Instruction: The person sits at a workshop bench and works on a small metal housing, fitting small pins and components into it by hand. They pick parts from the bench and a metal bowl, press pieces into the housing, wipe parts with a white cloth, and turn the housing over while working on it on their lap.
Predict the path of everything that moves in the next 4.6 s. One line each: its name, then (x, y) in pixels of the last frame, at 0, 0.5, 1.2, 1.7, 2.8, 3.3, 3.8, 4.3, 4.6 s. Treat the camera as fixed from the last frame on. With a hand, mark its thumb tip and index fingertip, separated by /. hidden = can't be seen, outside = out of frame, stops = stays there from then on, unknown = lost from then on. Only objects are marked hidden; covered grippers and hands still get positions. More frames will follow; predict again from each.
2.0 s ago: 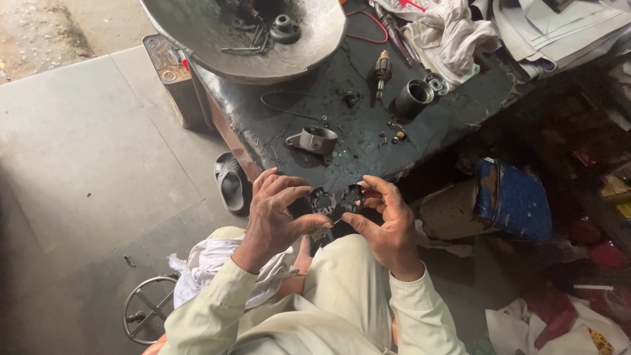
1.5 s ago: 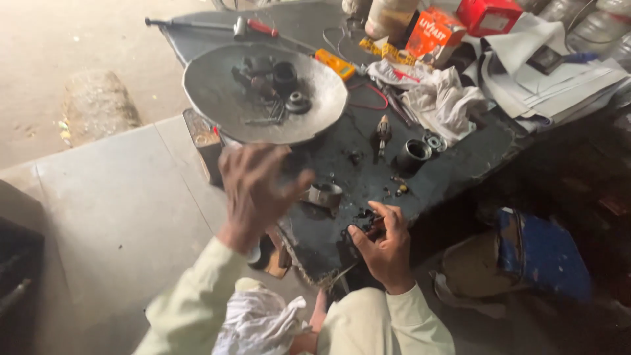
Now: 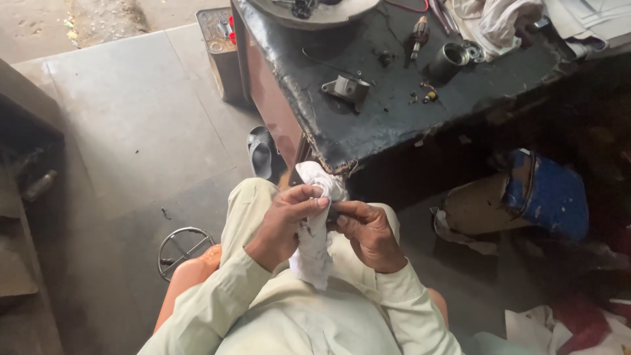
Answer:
black plastic ring insert: (332, 212) (332, 209) (323, 199) (340, 219) hidden hidden hidden (331, 209) (335, 207)
white wiping cloth: (315, 227) (309, 235) (319, 239) (339, 231) (324, 206) (333, 207) (330, 238) (331, 247) (333, 247)
left hand: (322, 201)/(321, 197) (311, 205)/(322, 197) (320, 207)/(324, 203) (325, 216)/(332, 221) (330, 213)/(336, 216) (319, 206)/(319, 208) (325, 208)/(327, 222) (330, 220)/(333, 223) (334, 217)/(337, 222)
right hand: (344, 220)/(333, 206) (348, 211)/(337, 200) (333, 211)/(336, 191) (349, 211)/(352, 199) (339, 208)/(336, 200) (336, 223)/(340, 216) (330, 228)/(331, 228) (337, 223)/(330, 223) (342, 221)/(338, 230)

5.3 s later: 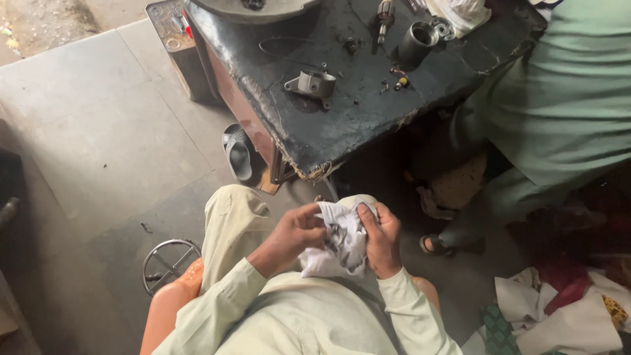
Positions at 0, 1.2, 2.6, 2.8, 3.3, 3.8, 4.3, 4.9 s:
gray metal housing: (314, 85) (319, 78) (281, 237) stops
black plastic ring insert: hidden (373, 179) (289, 236) (289, 237) (315, 228) (287, 239) stops
white wiping cloth: (340, 240) (371, 249) stops
left hand: (327, 231)/(337, 213) (335, 90)/(292, 80) (298, 263)/(284, 216) stops
right hand: (364, 208)/(356, 214) (368, 191)/(372, 165) (304, 255)/(304, 239) (302, 254)/(302, 236) (322, 239)/(327, 224) (299, 251)/(299, 236) (292, 252)/(296, 234) (321, 238)/(320, 229)

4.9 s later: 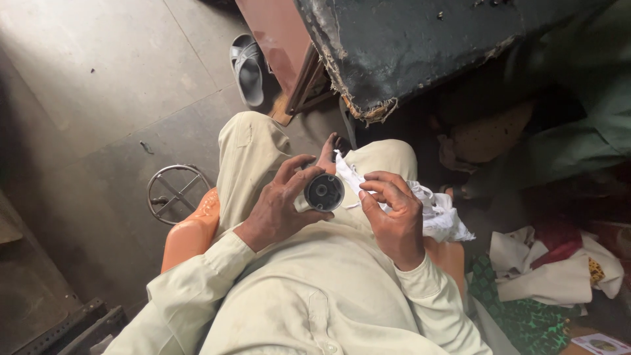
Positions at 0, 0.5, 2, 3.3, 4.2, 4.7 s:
gray metal housing: (323, 192) (327, 193) (324, 183) (331, 181) (321, 174) (321, 177)
black plastic ring insert: (324, 192) (327, 193) (324, 183) (331, 181) (321, 174) (321, 177)
left hand: (328, 219)/(321, 166) (331, 220)/(323, 168) (325, 209)/(309, 141) (326, 203)/(315, 145) (326, 197)/(321, 151) (325, 201)/(323, 159)
right hand: (363, 195)/(363, 185) (342, 215)/(343, 180) (341, 198)/(335, 172) (356, 179)/(340, 176) (342, 187)/(332, 184) (345, 190)/(337, 185)

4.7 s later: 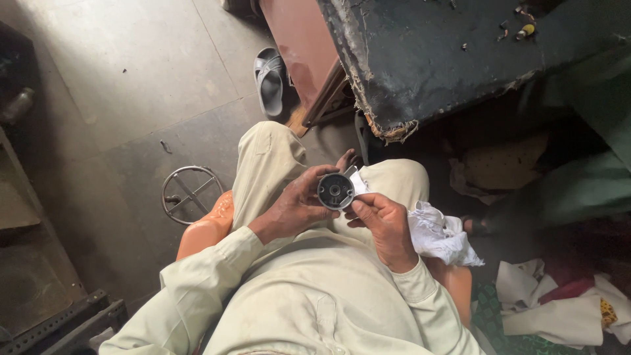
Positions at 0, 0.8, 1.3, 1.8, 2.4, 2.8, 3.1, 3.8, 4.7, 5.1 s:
black plastic ring insert: (335, 190) (336, 192) (333, 191) (333, 189) (338, 186) (337, 187) (339, 189) (354, 187) (346, 206) (351, 204)
right hand: (358, 204)/(351, 199) (342, 208)/(344, 199) (337, 200)/(339, 190) (331, 204)/(335, 200) (333, 194)/(342, 202) (338, 198)/(344, 200) (339, 201)/(346, 187) (359, 188)/(361, 170) (343, 220)/(346, 195) (347, 221)/(358, 195)

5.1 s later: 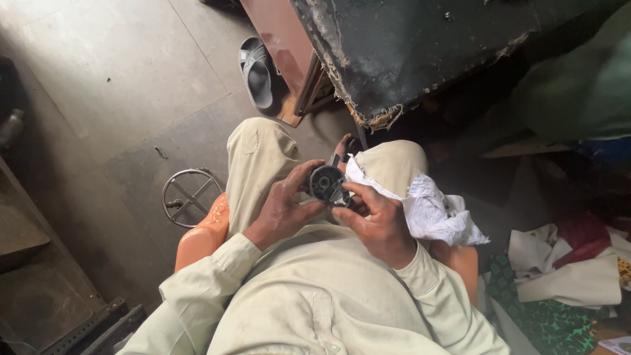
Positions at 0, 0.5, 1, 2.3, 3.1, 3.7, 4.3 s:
right hand: (336, 213)/(344, 186) (325, 209)/(337, 188) (331, 203)/(337, 182) (332, 212)/(333, 200) (341, 212)/(338, 206) (344, 207)/(337, 199) (347, 208)/(344, 193)

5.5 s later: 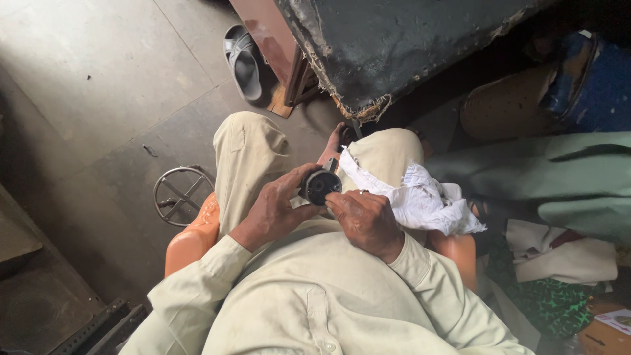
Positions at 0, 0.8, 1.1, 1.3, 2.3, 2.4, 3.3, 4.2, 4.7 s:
gray metal housing: (321, 186) (322, 187) (323, 187) (324, 188) (316, 191) (313, 192) (316, 188) (315, 186) (324, 168)
black plastic ring insert: (322, 187) (323, 187) (325, 187) (325, 188) (314, 191) (311, 192) (316, 188) (315, 186) (324, 168)
left hand: (323, 213)/(316, 164) (323, 211)/(317, 164) (322, 211)/(318, 165) (323, 211)/(318, 167) (320, 220)/(314, 169) (320, 219)/(314, 167) (319, 217)/(311, 166) (319, 214)/(310, 165) (328, 198)/(316, 143)
right hand: (330, 206)/(331, 196) (323, 207)/(321, 193) (324, 209)/(323, 191) (328, 210)/(327, 194) (324, 193)/(321, 184) (318, 192)/(313, 182) (321, 207)/(312, 193) (345, 200)/(327, 175) (375, 178)/(378, 153)

